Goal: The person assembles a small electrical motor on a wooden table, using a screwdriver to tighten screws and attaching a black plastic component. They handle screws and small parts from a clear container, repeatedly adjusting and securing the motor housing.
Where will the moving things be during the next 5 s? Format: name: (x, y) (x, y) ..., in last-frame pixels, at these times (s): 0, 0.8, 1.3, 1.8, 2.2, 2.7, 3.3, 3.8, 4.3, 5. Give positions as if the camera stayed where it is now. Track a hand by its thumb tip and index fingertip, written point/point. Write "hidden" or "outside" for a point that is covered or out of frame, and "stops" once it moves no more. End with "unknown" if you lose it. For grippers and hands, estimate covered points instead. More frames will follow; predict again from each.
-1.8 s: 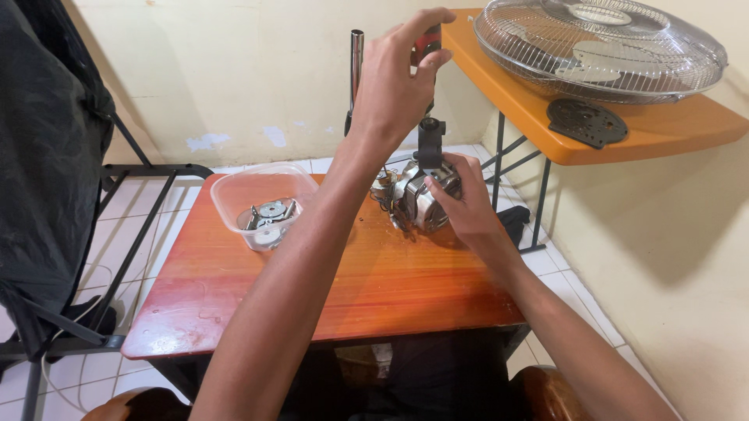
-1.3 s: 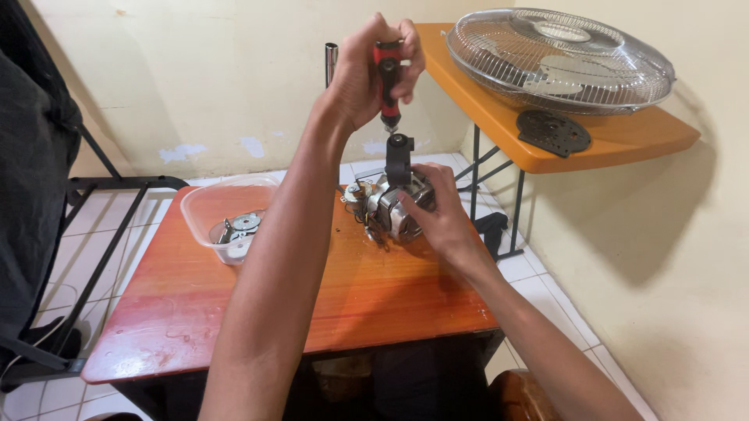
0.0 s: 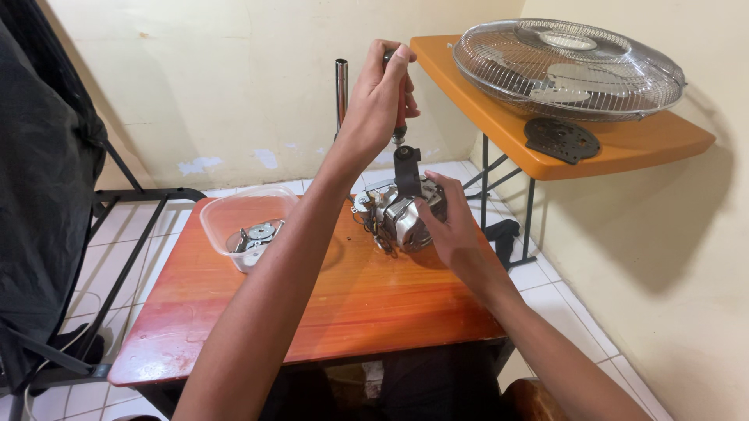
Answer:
red and black screwdriver: (399, 122) (401, 107) (392, 109) (390, 110) (381, 121) (394, 110) (411, 105) (413, 109) (406, 114) (426, 110)
fan motor with black plastic bracket: (404, 215) (403, 203) (401, 204) (401, 208) (391, 208) (414, 205) (421, 212) (424, 213) (424, 207) (418, 214)
left hand: (401, 49)/(412, 60) (410, 39)/(411, 55) (397, 48)/(401, 68) (393, 47)/(396, 71) (389, 55)/(391, 80) (386, 50)/(395, 77) (412, 54)/(419, 72) (434, 89)/(437, 100) (425, 92)/(423, 99) (440, 105)/(438, 114)
right hand: (416, 202)/(424, 172) (400, 224)/(420, 164) (412, 204)/(418, 173) (395, 225)/(426, 164) (396, 241)/(397, 165) (429, 209)/(428, 173) (418, 242)/(438, 177) (418, 250)/(453, 175) (408, 237)/(440, 168) (432, 207)/(443, 180)

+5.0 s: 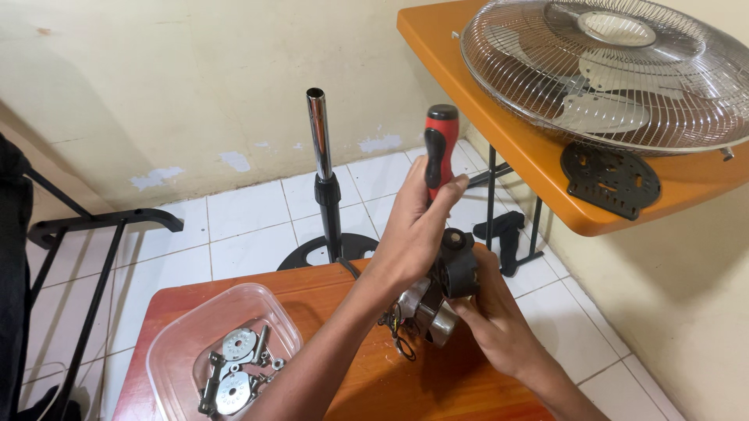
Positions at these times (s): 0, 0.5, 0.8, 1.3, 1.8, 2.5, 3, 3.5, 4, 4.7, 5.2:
red and black screwdriver: (438, 182) (427, 188) (425, 195) (420, 207) (423, 193) (453, 180) (445, 189) (432, 198) (461, 200) (437, 192) (432, 203)
fan motor with black plastic bracket: (431, 302) (424, 302) (426, 302) (422, 306) (423, 301) (417, 308) (425, 310) (417, 309) (423, 306) stops
left hand: (459, 181)/(454, 185) (460, 206)/(441, 173) (448, 217)/(434, 110) (459, 169)/(447, 120) (458, 147)/(464, 102) (457, 119)/(459, 163) (439, 113)/(455, 166) (476, 140)/(444, 191) (474, 127)/(487, 172) (481, 137)/(455, 196) (479, 138)/(439, 191)
right hand: (450, 296)/(458, 248) (441, 305)/(452, 259) (444, 295)/(455, 255) (439, 305)/(442, 286) (442, 291)/(444, 282) (439, 304)/(437, 284) (438, 297)/(441, 277) (441, 301)/(440, 276) (441, 298)/(442, 273) (439, 302)/(437, 279) (442, 296)/(436, 261)

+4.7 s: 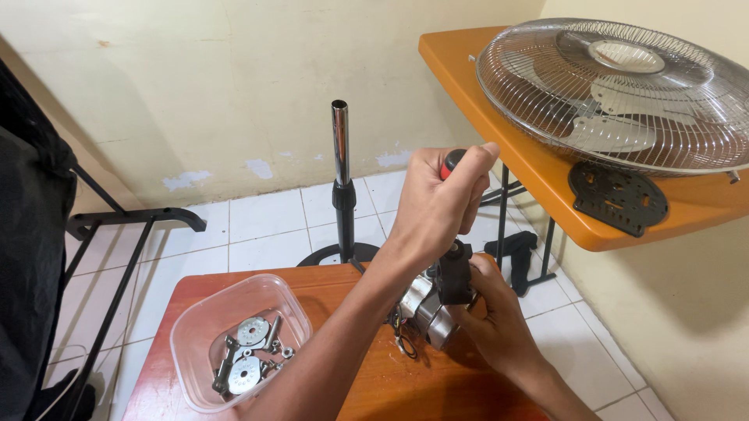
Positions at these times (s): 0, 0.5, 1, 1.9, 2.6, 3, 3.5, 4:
red and black screwdriver: (448, 193) (443, 202) (430, 182) (394, 229) (403, 272) (403, 278) (384, 278) (389, 250)
fan motor with black plastic bracket: (429, 306) (428, 303) (434, 298) (437, 297) (437, 293) (443, 299) (428, 311) (421, 315)
left hand: (489, 146)/(464, 197) (487, 146)/(450, 192) (448, 155)/(446, 157) (427, 239)/(410, 224) (440, 335)/(404, 266) (435, 332)/(419, 267) (413, 347)/(394, 274) (444, 296)/(415, 248)
right hand: (446, 302)/(446, 281) (449, 297)/(445, 264) (459, 286)/(466, 267) (493, 278)/(471, 235) (480, 243)/(448, 257) (500, 250)/(455, 248) (467, 287)/(444, 258) (399, 336)/(431, 275)

